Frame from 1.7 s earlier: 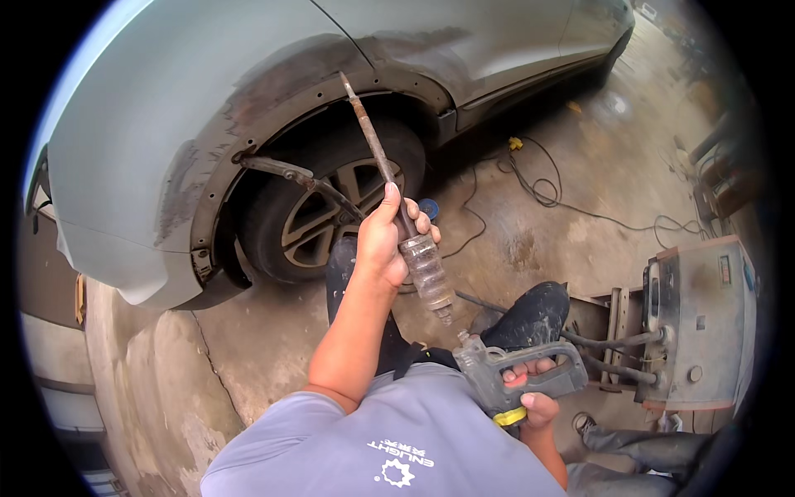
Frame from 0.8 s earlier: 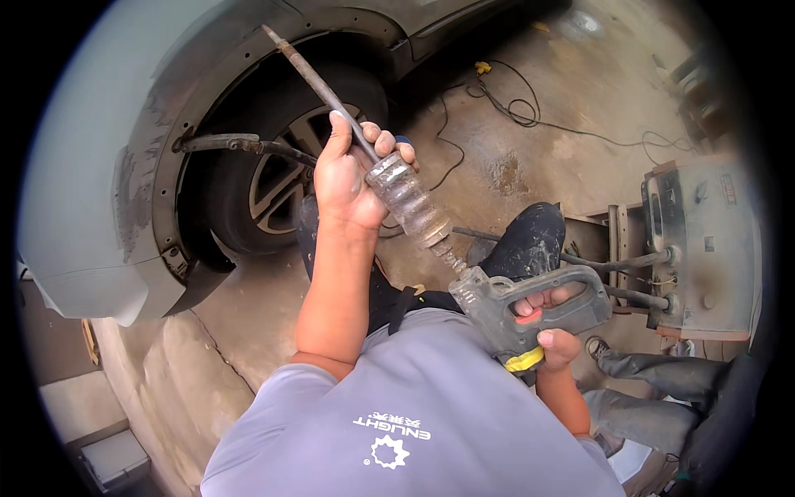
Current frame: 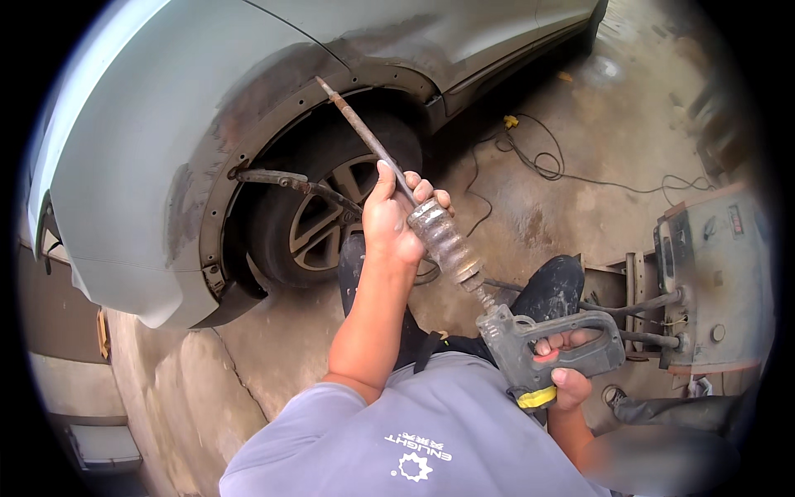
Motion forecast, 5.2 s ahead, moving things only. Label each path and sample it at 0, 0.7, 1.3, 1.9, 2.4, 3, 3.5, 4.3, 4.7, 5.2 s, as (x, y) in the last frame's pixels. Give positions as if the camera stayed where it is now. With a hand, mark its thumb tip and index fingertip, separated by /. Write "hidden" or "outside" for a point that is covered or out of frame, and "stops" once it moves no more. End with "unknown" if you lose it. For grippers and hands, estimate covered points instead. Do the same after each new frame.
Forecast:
metal slide hammer rod with ribbed weight: (416, 205) (397, 188) (379, 227) (249, 279) (332, 270) (399, 213) (404, 214) (415, 210) (404, 182) (406, 200)
gray welding gun with red trigger: (540, 349) (554, 323) (698, 410) (527, 354) (525, 338) (531, 348) (526, 352) (532, 349) stops
left hand: (379, 164)/(409, 183) (368, 147)/(397, 174) (360, 180)/(380, 211) (204, 287)/(241, 276) (293, 237)/(335, 261) (371, 172)/(399, 199) (375, 168)/(402, 196) (381, 161)/(410, 188) (361, 142)/(404, 159) (380, 168)/(404, 198)
right hand: (559, 376)/(574, 346) (571, 348)/(586, 310) (686, 439)/(726, 396) (554, 369)/(563, 324) (546, 365)/(558, 323) (545, 378)/(563, 334) (544, 380)/(557, 328) (542, 380)/(559, 345) (536, 384)/(562, 339) (538, 374)/(558, 333)

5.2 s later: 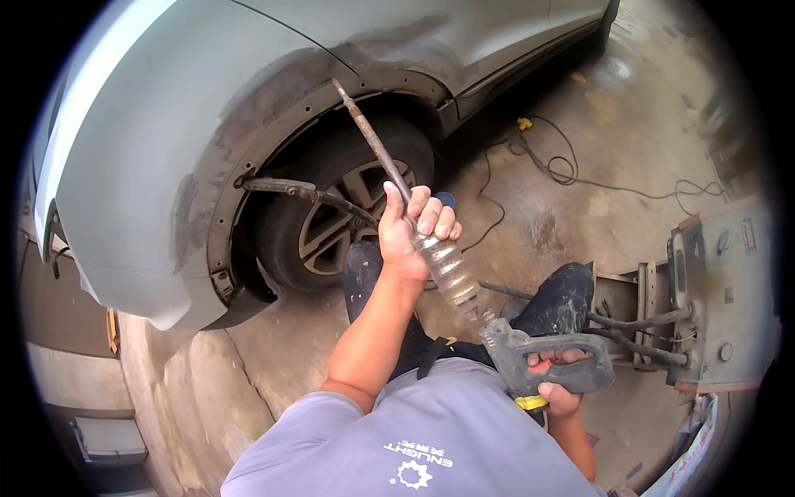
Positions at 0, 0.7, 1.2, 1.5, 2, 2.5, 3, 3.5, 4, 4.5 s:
left hand: (388, 180)/(412, 212) (383, 180)/(411, 211) (380, 172)/(408, 202) (385, 175)/(416, 202) (382, 169)/(416, 194) (376, 174)/(413, 199) (392, 180)/(413, 212) (380, 175)/(406, 205) (376, 167)/(404, 196) (382, 163)/(412, 192)
right hand: (543, 391)/(565, 351) (541, 391)/(558, 346) (543, 401)/(549, 350) (545, 407)/(564, 364) (533, 410)/(546, 360) (538, 398)/(560, 354) (537, 391)/(547, 347) (533, 392)/(545, 348) (536, 398)/(542, 352) (534, 396)/(549, 351)

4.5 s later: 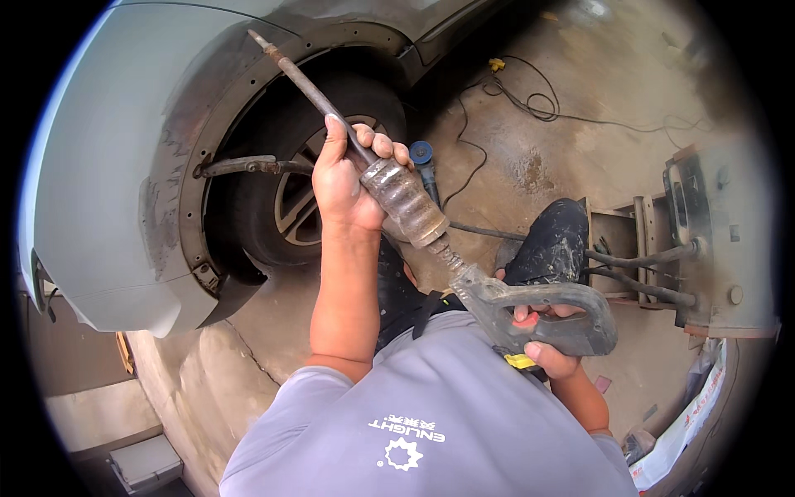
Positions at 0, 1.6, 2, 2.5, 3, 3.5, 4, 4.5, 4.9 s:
metal slide hammer rod with ribbed weight: (371, 163) (347, 130) (356, 161) (355, 173) (358, 168) (361, 163) (370, 162) (348, 129) (366, 157)
left hand: (327, 120)/(361, 143) (291, 91)/(352, 90) (319, 125)/(346, 149) (329, 136)/(358, 157) unknown

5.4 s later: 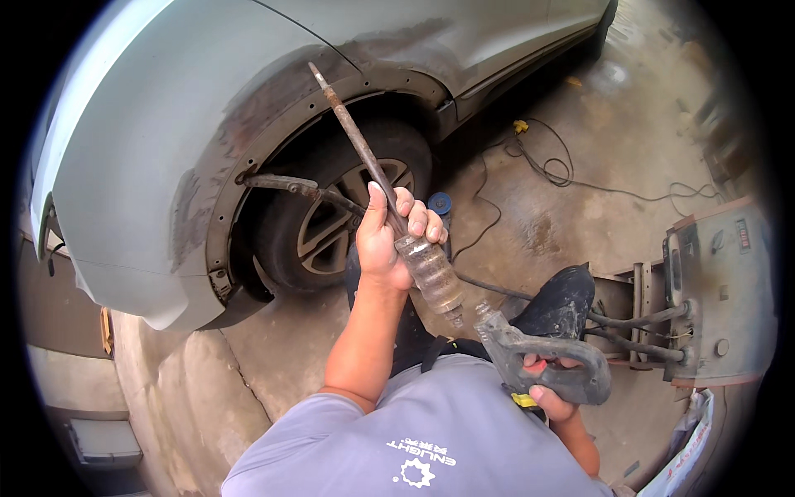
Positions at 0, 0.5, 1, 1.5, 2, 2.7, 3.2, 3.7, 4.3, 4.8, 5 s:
metal slide hammer rod with ribbed weight: (399, 226) (403, 220) (414, 223) (405, 221) (407, 217) (390, 237) (407, 223) (410, 223) stops
left hand: (369, 183)/(400, 212) (371, 175)/(400, 202) (374, 176)/(408, 203) (368, 176)/(401, 200) (364, 171)/(404, 193) (366, 189)/(385, 224) (383, 180)/(410, 206) stops
right hand: (535, 395)/(552, 354) (540, 407)/(563, 356) (539, 413)/(563, 347) (543, 414)/(568, 350) (543, 408)/(562, 344) (541, 404)/(548, 351) (541, 403)/(546, 354) (540, 400)/(540, 351) (538, 398)/(542, 354) (541, 406)/(556, 357) (541, 405)/(557, 361)

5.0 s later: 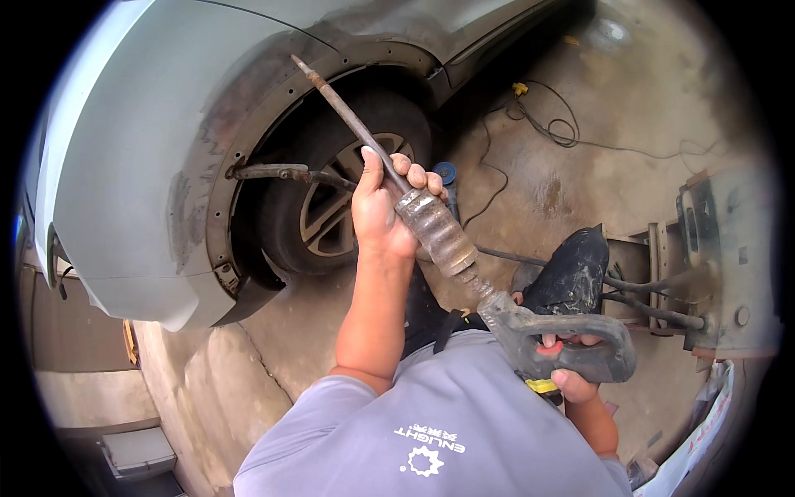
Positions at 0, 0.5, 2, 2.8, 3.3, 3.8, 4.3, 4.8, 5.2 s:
metal slide hammer rod with ribbed weight: (406, 190) (391, 165) (386, 201) (394, 201) (393, 198) (393, 196) (388, 209) (389, 205) (371, 218)
left hand: (361, 149)/(398, 172) (337, 130)/(391, 137) (347, 159)/(382, 185) (348, 156)/(387, 181) (348, 156)/(388, 179) (339, 152)/(385, 170) (348, 163)/(381, 192) (359, 167)/(390, 191) (337, 185)/(363, 216)
right hand: (555, 381)/(570, 333) (554, 380)/(566, 321) (551, 376)/(556, 320) (551, 387)/(567, 333) (551, 383)/(568, 336) (552, 381)/(565, 325) (549, 372)/(564, 325) (545, 380)/(551, 337) (546, 375)/(549, 333)

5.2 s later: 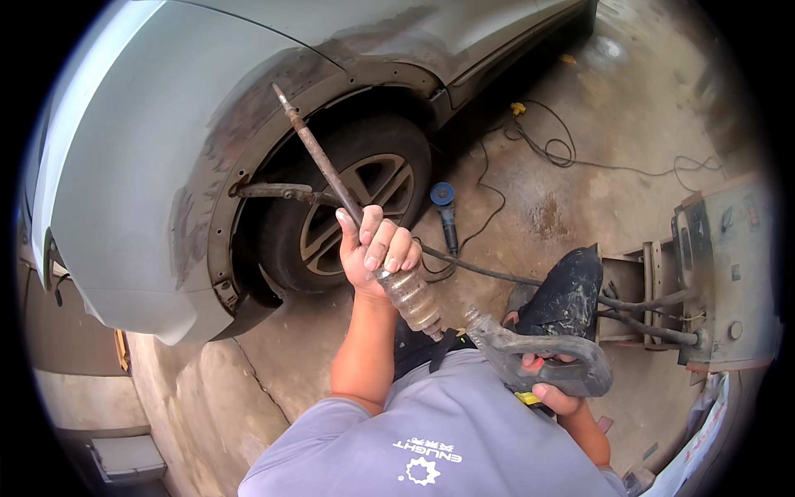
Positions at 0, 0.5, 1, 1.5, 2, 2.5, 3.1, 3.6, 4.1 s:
metal slide hammer rod with ribbed weight: (371, 242) (391, 239) (390, 233) (394, 234) (382, 215) (374, 245) (399, 233) (394, 224) (409, 226)
left hand: (339, 209)/(364, 240) (359, 199)/(390, 223) (353, 192)/(386, 216) (354, 193)/(390, 215) (332, 178)/(382, 192) (345, 210)/(363, 244) (368, 188)/(396, 217) (368, 181)/(395, 208) (376, 181)/(406, 208)
right hand: (539, 393)/(542, 353) (538, 391)/(541, 353) (535, 394)/(538, 357) (534, 402)/(544, 366) (532, 396)/(530, 369) (531, 389)/(531, 367) (533, 387)/(532, 363) stops

